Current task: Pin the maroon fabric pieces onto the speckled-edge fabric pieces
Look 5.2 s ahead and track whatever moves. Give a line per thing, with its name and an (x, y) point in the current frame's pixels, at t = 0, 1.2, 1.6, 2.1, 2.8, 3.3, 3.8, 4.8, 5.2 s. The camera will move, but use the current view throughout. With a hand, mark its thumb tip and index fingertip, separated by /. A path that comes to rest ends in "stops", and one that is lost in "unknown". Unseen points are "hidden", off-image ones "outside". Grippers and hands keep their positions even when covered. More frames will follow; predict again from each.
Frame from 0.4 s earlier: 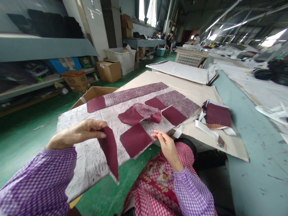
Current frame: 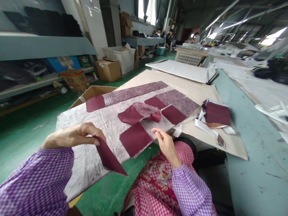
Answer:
maroon fabric piece: (108, 157) (71, 180) (69, 178) (90, 134) (112, 111) (126, 114) (159, 129) outside hidden
maroon fabric piece: (135, 139) (138, 137) (133, 145) (126, 144) (131, 145) (131, 145) (131, 145) hidden hidden
left hand: (101, 142)/(106, 148) (80, 151)/(90, 164) (76, 151)/(88, 159) (93, 128)/(99, 128) (101, 109)/(102, 106) (115, 114)/(119, 110) (132, 117)/(141, 120) outside unknown
right hand: (156, 132)/(152, 130) (141, 124)/(138, 116) (133, 131)/(131, 124) (134, 131)/(130, 125) (135, 133)/(135, 131) (131, 135)/(127, 128) (173, 130)/(169, 128) unknown

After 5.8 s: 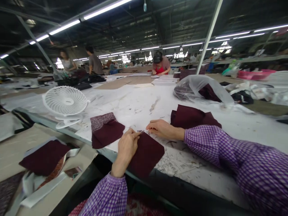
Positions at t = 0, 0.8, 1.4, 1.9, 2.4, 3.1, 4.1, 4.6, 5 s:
maroon fabric piece: (146, 154) (147, 155) (147, 156) (144, 153) (147, 150) (152, 150) (150, 149) stops
left hand: (138, 136)/(143, 134) (139, 136)/(143, 135) (139, 136)/(144, 135) (137, 134)/(140, 131) (139, 131)/(141, 128) (141, 133)/(144, 131) (134, 141)/(137, 140) (128, 144)/(130, 146) (125, 145)/(126, 143)
right hand: (150, 130)/(146, 132) (146, 131)/(144, 133) (150, 130)/(145, 132) (147, 128)/(142, 129) (148, 131)/(143, 126) (150, 129)/(145, 129) (149, 133)/(143, 135) (150, 134)/(137, 137) (149, 134)/(135, 137)

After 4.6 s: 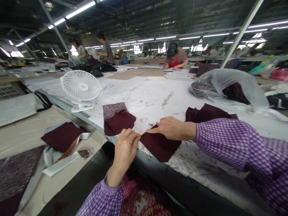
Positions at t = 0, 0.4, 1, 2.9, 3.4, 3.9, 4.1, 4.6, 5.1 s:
maroon fabric piece: (120, 122) (120, 122) (120, 122) (124, 123) (129, 123) (148, 93) (135, 121) (149, 157) (148, 157)
left hand: (139, 136)/(141, 138) (136, 137)/(137, 135) (135, 140)/(141, 138) (118, 132)/(122, 127) (122, 128)/(123, 123) (125, 126)/(127, 126) (130, 124)/(132, 119) (143, 146)/(137, 133) (139, 145)/(136, 138)
right hand: (162, 129)/(148, 130) (161, 129)/(146, 130) (156, 131)/(141, 134) (126, 132)/(119, 120) (127, 118)/(130, 120) (150, 81)/(149, 87) (139, 126)/(140, 130) (146, 138)/(144, 132) (155, 115)/(148, 124)

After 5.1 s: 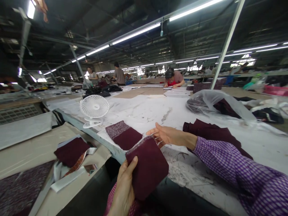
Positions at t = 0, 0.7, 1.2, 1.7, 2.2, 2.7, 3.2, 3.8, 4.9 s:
maroon fabric piece: (148, 168) (155, 164) (158, 165) (159, 166) (159, 166) (157, 165) (157, 166) (156, 166) (167, 161)
left hand: (141, 156)/(137, 150) (151, 140)/(151, 139) (154, 142)/(157, 143) (155, 142)/(157, 144) (155, 143)/(158, 144) (146, 146)/(150, 149) (145, 150)/(149, 150) (135, 150)/(137, 148) (134, 142)/(133, 144)
right hand: (153, 129)/(148, 138) (159, 150)/(152, 140) (163, 138)/(160, 141) (162, 140)/(160, 142) (164, 139)/(163, 140) (163, 144)/(156, 145) (162, 145)/(151, 147) (158, 146)/(145, 149) (166, 148)/(165, 146)

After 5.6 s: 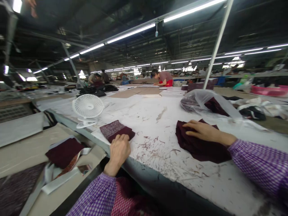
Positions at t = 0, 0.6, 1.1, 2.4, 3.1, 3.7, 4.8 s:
maroon fabric piece: (125, 133) (124, 136) (120, 142) (131, 127) (132, 149) (151, 178) (160, 159)
speckled-edge maroon fabric piece: (112, 128) hidden hidden (127, 144) (129, 137) stops
left hand: (126, 142)/(128, 142) (114, 133)/(112, 134) (101, 142)/(100, 144) (130, 145)/(132, 142) (129, 139)/(136, 137) (127, 144)/(135, 141) (152, 142)/(156, 140)
right hand: (187, 129)/(184, 127) (136, 132)/(134, 125) (121, 135)/(119, 129) (131, 120)/(130, 120) (141, 156)/(142, 155) (158, 152)/(147, 138) (162, 136)/(159, 138)

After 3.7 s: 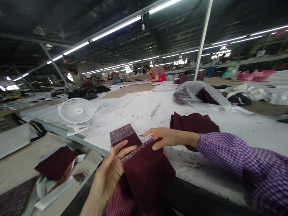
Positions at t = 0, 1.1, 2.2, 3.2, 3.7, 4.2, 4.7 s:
maroon fabric piece: (148, 177) (157, 155) (157, 155) (159, 156) stops
left hand: (120, 146)/(130, 141) (148, 139)/(152, 137) (147, 138)/(148, 135) (149, 139)/(152, 140) (141, 146)/(143, 148) (141, 148)/(144, 148) (136, 150)/(138, 152)
right hand: (153, 149)/(142, 137) (157, 132)/(155, 135) (156, 133)/(156, 134) (159, 134)/(153, 135) (161, 137)/(151, 141) (159, 140)/(147, 143) (157, 141)/(145, 146)

